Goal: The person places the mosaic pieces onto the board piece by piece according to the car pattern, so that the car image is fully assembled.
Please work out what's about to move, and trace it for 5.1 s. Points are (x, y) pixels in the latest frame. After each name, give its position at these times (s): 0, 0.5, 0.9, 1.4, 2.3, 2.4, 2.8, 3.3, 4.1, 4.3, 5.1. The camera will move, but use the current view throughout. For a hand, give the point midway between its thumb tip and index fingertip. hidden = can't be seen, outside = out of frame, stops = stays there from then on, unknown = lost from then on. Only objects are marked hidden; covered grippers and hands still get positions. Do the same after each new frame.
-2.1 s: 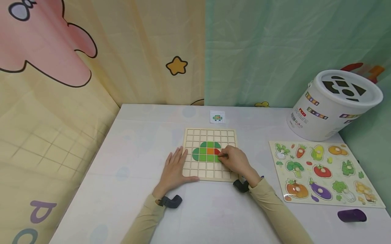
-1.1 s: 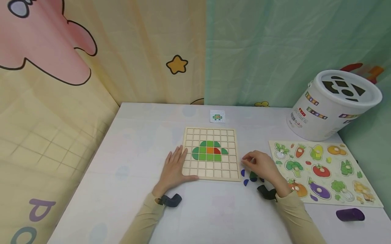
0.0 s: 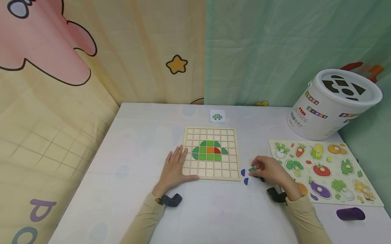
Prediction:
green quarter-circle mosaic piece: (252, 169) (254, 168) (251, 166) (243, 162) (225, 156) stops
right hand: (250, 172) (252, 169) (250, 169) (244, 161) (225, 157) (225, 157) (226, 158) (226, 160) (235, 161) (246, 160) (244, 174)

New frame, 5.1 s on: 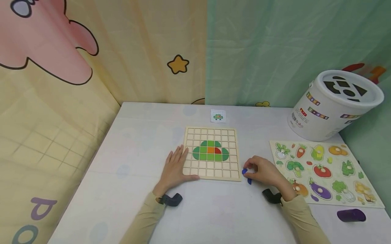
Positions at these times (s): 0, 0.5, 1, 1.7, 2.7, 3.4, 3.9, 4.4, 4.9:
blue semicircle mosaic piece: (244, 171) (246, 172) (247, 172) (246, 167) (235, 159) (206, 161) (201, 163) stops
right hand: (244, 174) (245, 174) (247, 174) (246, 170) (235, 163) (206, 164) (200, 164) (201, 165) (215, 163)

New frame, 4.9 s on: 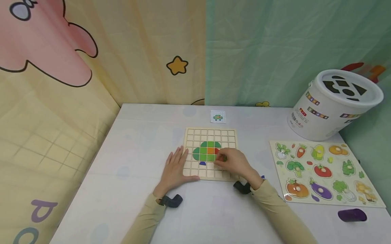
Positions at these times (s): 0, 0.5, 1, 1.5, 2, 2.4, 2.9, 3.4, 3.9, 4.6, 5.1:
blue semicircle mosaic piece: (250, 180) (250, 180) (249, 179) (250, 174) (249, 175) (248, 175) (239, 165) (216, 164) (203, 166) stops
right hand: (215, 164) (244, 169) (250, 182) (250, 178) (250, 177) (249, 178) (238, 168) (215, 167) (203, 167) stops

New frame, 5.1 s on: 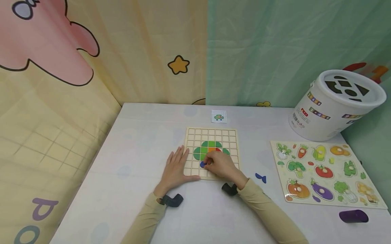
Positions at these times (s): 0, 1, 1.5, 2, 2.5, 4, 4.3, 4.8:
blue semicircle mosaic piece: (258, 176) (258, 176) (258, 176) (258, 176) (257, 175) (250, 165) (244, 162) (236, 159)
right hand: (203, 167) (206, 167) (240, 161) (261, 176) (258, 176) (248, 167) (243, 165) (233, 162)

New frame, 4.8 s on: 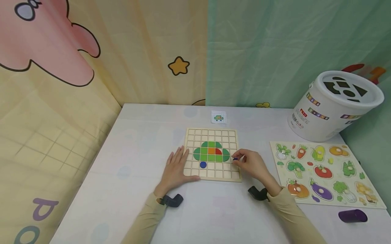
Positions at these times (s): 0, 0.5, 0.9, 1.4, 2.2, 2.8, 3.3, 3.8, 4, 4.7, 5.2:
blue semicircle mosaic piece: (236, 159) (227, 160) (225, 160) (219, 161) (218, 163) stops
right hand: (232, 162) (225, 163) (222, 163) (218, 164) (218, 166) stops

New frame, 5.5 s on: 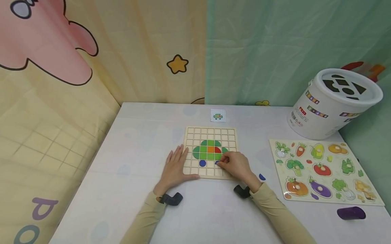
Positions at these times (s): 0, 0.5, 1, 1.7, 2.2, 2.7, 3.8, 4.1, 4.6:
blue semicircle mosaic piece: (262, 177) (261, 176) (261, 175) (260, 177) (260, 178) (259, 179) (243, 170) (236, 169) (222, 166)
right hand: (218, 166) (234, 163) (257, 177) (259, 180) (259, 181) (259, 181) (241, 173) (237, 171) (223, 169)

